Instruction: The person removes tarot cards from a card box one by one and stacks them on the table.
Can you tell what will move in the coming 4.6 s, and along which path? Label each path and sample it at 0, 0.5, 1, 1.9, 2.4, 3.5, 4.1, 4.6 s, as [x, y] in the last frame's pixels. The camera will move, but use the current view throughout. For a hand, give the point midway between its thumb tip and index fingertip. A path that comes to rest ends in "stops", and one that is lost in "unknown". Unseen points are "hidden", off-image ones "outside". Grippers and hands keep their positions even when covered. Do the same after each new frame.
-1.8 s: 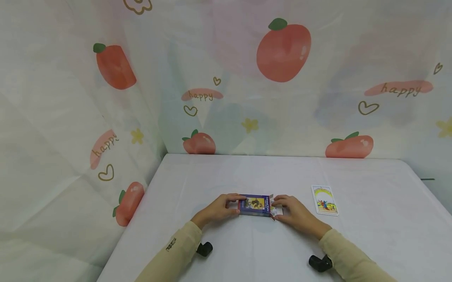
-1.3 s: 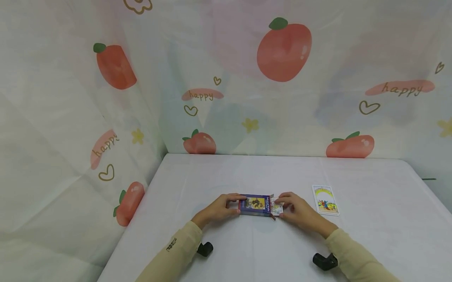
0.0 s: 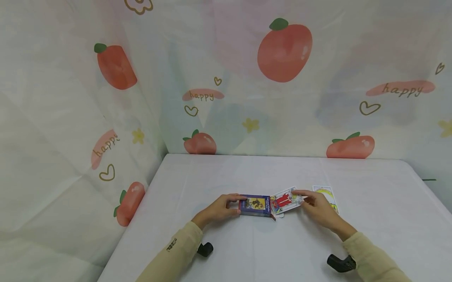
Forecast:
tarot card with red-robed figure: [286, 201] [290, 198] [293, 197] [302, 194] [312, 192] [332, 196] [329, 196] [329, 198]
right hand: [303, 196] [307, 193] [312, 191] [321, 186] [330, 184] [341, 178] [339, 182] [339, 184]

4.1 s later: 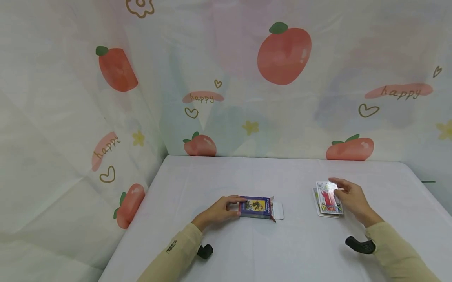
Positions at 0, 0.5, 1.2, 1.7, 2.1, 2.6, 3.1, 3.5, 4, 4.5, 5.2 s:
right hand: [338, 184] [339, 186] [336, 189] [335, 192] [333, 192] [332, 193] [332, 193] [334, 192] [340, 182] [326, 184] [305, 196]

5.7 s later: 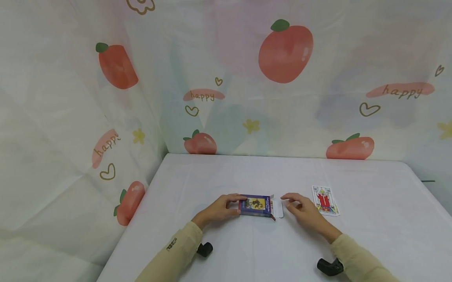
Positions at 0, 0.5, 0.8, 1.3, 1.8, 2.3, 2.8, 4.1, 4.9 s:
white text card with yellow band: hidden hidden hidden hidden [276, 208] [276, 208] [279, 207] [288, 204] [297, 200]
right hand: [291, 201] [282, 207] [280, 209] [278, 208] [279, 209] [284, 208] [289, 207] [301, 203] [312, 195]

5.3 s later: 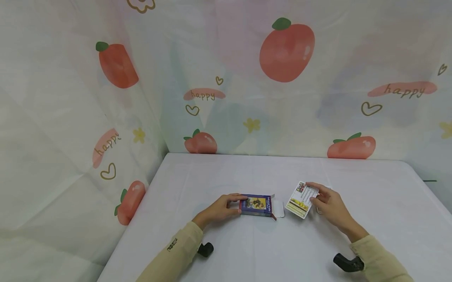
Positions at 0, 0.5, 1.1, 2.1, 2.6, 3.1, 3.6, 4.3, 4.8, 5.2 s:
white text card with yellow band: [302, 199] [319, 198] [328, 196] [328, 197] stops
right hand: [315, 190] [330, 187] [340, 185] [338, 186] [337, 190] stops

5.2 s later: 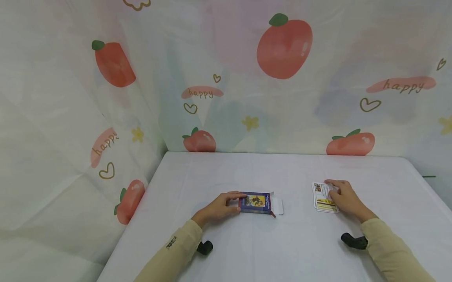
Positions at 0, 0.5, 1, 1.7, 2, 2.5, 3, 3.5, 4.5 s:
right hand: [335, 187] [335, 186] [337, 183] [338, 180] [334, 181] [323, 186] [312, 191] [302, 195] [288, 199]

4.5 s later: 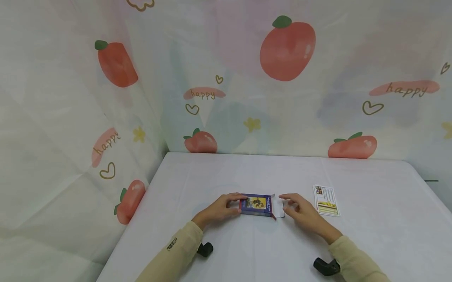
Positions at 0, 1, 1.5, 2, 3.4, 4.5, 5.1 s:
red and white picture card: hidden hidden hidden hidden [275, 206] [280, 205] [285, 202]
right hand: [289, 201] [280, 202] [280, 203] [277, 205] [284, 212] [291, 205] [300, 201]

